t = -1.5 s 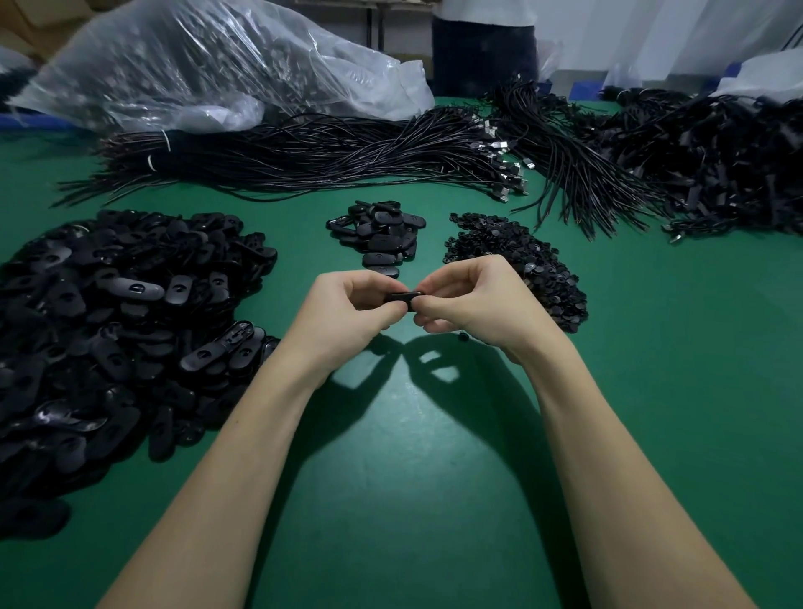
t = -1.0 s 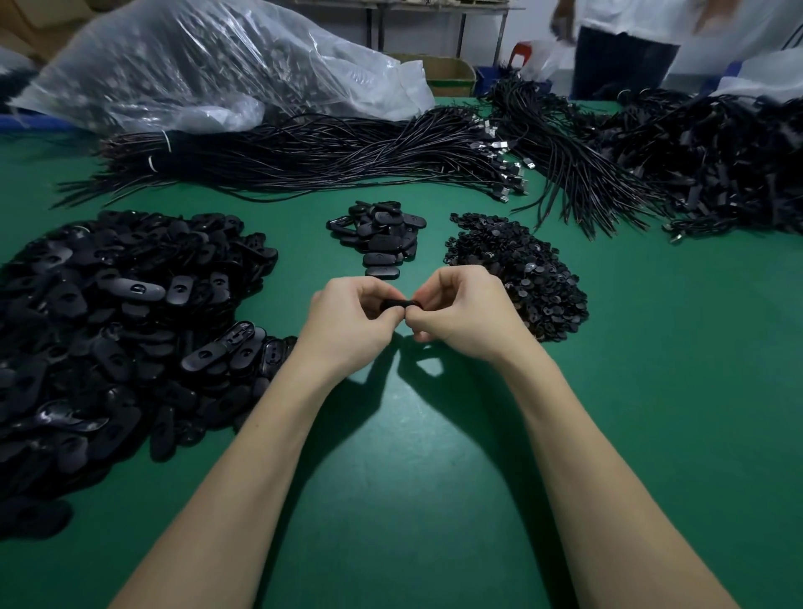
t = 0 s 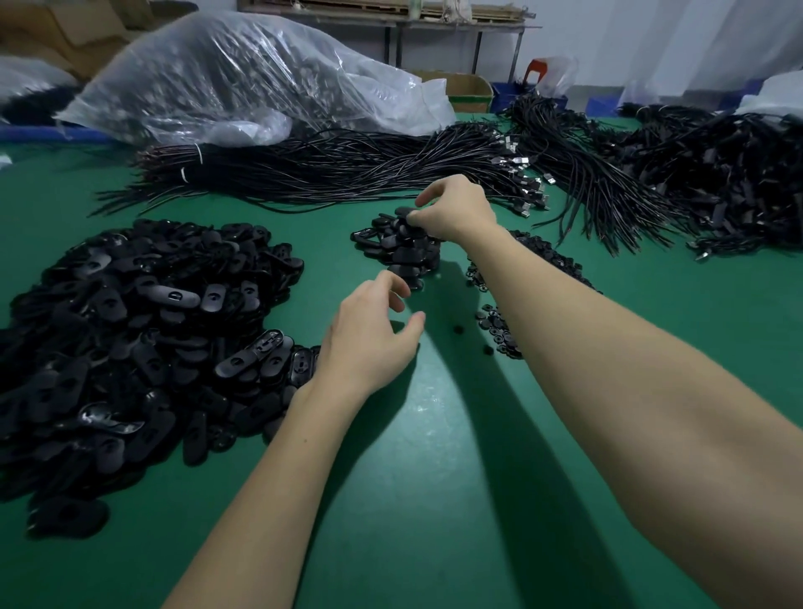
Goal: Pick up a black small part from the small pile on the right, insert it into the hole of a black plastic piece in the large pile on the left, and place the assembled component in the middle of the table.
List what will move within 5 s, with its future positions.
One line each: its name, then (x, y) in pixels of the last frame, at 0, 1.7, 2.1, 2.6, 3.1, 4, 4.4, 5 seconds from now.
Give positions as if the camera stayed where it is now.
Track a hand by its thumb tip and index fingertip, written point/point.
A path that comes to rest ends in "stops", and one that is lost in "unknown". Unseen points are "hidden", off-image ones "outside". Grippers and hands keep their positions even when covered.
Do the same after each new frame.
black oval plastic piece: hidden (299, 317) (463, 297) (431, 313) (429, 310) (430, 313) (429, 313) (433, 300)
small black button insert: hidden hidden (460, 330) (462, 329) (458, 302) (441, 309) hidden hidden
left hand: (423, 309)/(409, 295) (425, 321)/(418, 325) (431, 305)/(415, 298) (442, 317)/(434, 300) (429, 319)/(431, 301) (437, 316)/(438, 303) (437, 321)/(439, 306) (430, 309)/(437, 293)
right hand: (409, 211)/(414, 203) (299, 292)/(297, 297) (472, 288)/(472, 282) (459, 313)/(464, 311) (461, 300)/(459, 300) (447, 299)/(443, 303) (437, 305)/(443, 299) (444, 300)/(445, 297)

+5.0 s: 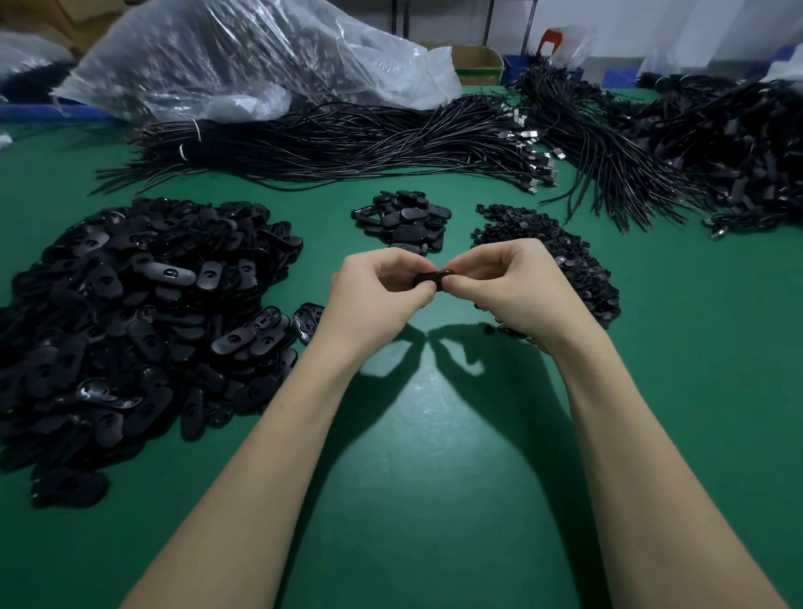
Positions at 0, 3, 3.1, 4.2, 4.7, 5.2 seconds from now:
black oval plastic piece: (305, 324) (331, 247) (371, 235) (423, 281) (423, 275) (428, 263)
small black button insert: (488, 329) (488, 329) (488, 329) (485, 336) (462, 279) (444, 270)
right hand: (444, 278)/(444, 275) (337, 233)/(315, 232) (385, 227)/(363, 219) (478, 331)/(492, 326) (467, 270)/(461, 282) (454, 265)/(445, 270)

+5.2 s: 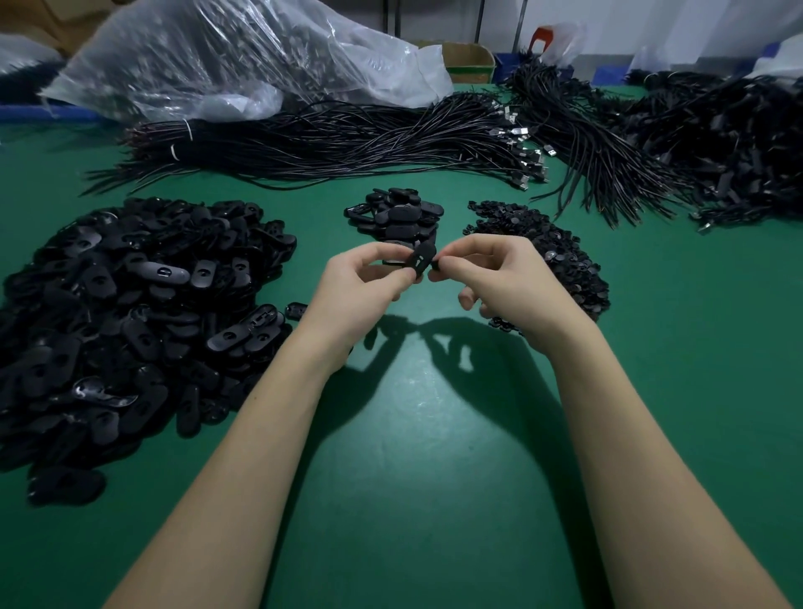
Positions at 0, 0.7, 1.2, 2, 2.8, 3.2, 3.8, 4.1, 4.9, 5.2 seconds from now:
black oval plastic piece: (420, 259) (422, 305) (406, 299) (417, 271) (412, 269) (415, 269) (417, 271) (418, 270) (412, 279) (411, 279)
small black button insert: (435, 265) (429, 272) (442, 280) (427, 272) hidden hidden hidden hidden hidden hidden
left hand: (411, 267)/(418, 254) (408, 280)/(421, 269) (426, 291)/(427, 290) (407, 267)/(417, 263) (399, 271)/(409, 265) (409, 272)/(411, 269) (408, 279)/(411, 272) (412, 281)/(415, 274) (409, 286)/(413, 280) (410, 285)/(413, 280)
right hand: (445, 260)/(437, 265) (438, 265)/(430, 270) (449, 274)/(440, 280) (429, 265)/(430, 268) (423, 266)/(423, 268) (423, 271)/(423, 274) (423, 278)/(422, 277) (425, 279)/(424, 276) (420, 289)/(419, 286) (419, 288)/(419, 288)

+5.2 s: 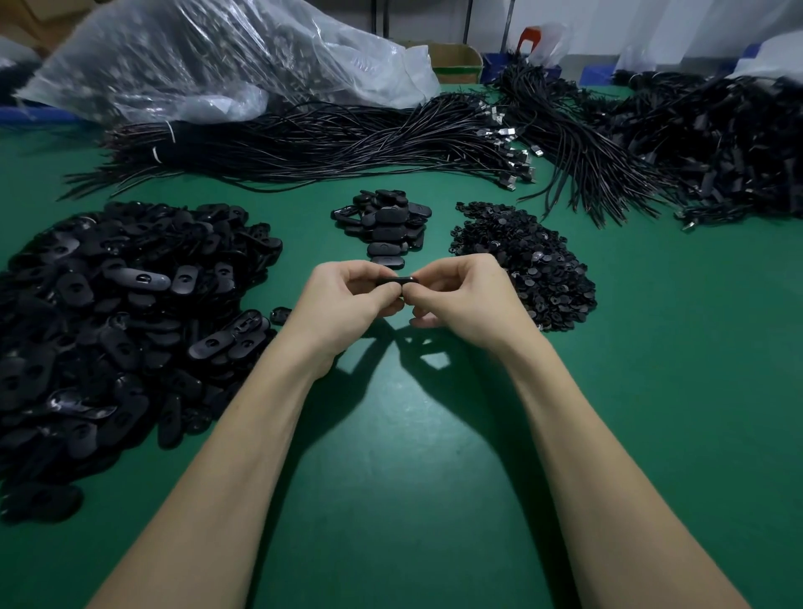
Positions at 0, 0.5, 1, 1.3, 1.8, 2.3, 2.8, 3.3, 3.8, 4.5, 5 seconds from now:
black oval plastic piece: (397, 283) (416, 264) (389, 197) (390, 207) stops
black oval plastic piece: (281, 315) (281, 315) (281, 315) (281, 315) (277, 319) (301, 255) (433, 291) (408, 288) (404, 281) (400, 279) (403, 271)
small black button insert: hidden hidden hidden hidden hidden hidden hidden (459, 302) (444, 291) (442, 291) (435, 264)
left hand: (397, 288)/(400, 283) (396, 266)/(383, 256) (407, 279)/(404, 277) (408, 290)/(404, 290) unknown
right hand: (406, 291)/(406, 291) (422, 270)/(423, 256) (395, 193)/(392, 184) (414, 191)/(405, 193) (282, 313)/(300, 284) (313, 256)/(332, 248) (441, 277)/(435, 281) (458, 299)/(459, 297) (473, 293)/(471, 290) (442, 280)/(445, 276) (437, 263)/(436, 261)

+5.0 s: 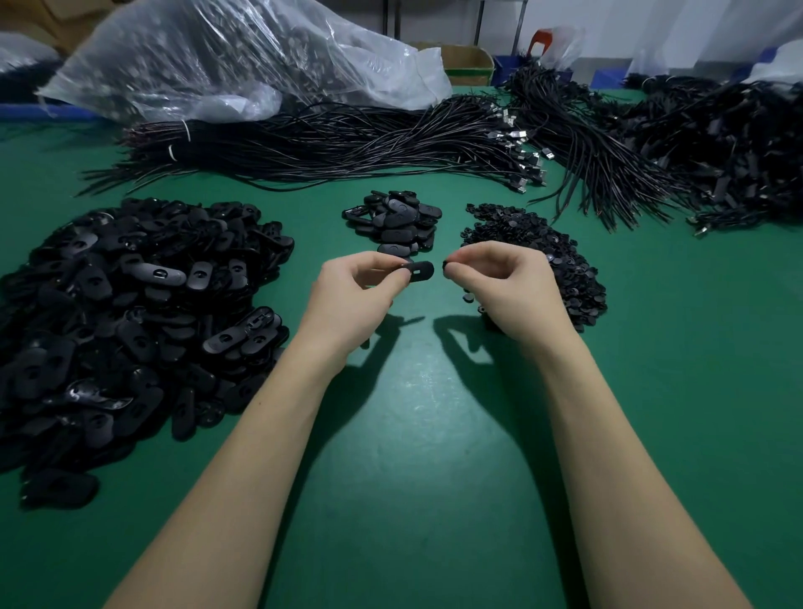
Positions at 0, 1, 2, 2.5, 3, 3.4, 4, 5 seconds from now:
black oval plastic piece: (417, 270) (417, 277) (418, 279) (415, 280) (409, 284) (406, 286) (414, 210) hidden
left hand: (405, 268)/(413, 266) (406, 272)/(417, 268) (407, 276)/(417, 272) (406, 278)/(416, 275) (413, 284)/(418, 283) (410, 285)/(417, 287) (402, 269)/(397, 262) (413, 299)/(413, 303)
right hand: (448, 264)/(447, 261) (424, 267)/(425, 269) (427, 278)/(428, 275) (421, 279)/(426, 276) (416, 287)/(423, 288) (414, 290)/(422, 292) (408, 213)/(412, 200) (349, 264)/(351, 267)

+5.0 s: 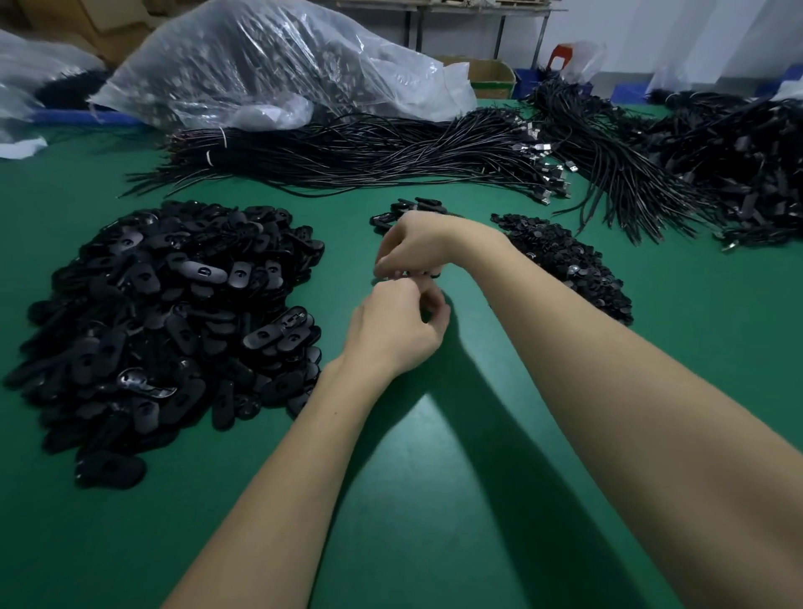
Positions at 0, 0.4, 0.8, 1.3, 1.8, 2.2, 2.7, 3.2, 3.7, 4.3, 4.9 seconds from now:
black oval plastic piece: (291, 319) (291, 317) (309, 291) (460, 281) (467, 310) (456, 315) (454, 278) (443, 282) (447, 283) stops
small black button insert: hidden hidden hidden hidden hidden hidden (495, 304) (492, 297) (460, 278) hidden hidden
right hand: (379, 269)/(380, 271) (310, 306)/(310, 302) (316, 272)/(310, 275) (477, 279)/(469, 272) (489, 291)/(472, 285) (460, 306)/(458, 303) (484, 275)/(477, 284) (493, 299)/(493, 299) (462, 275)/(461, 274) (453, 278)/(463, 267) (459, 292)/(455, 283)

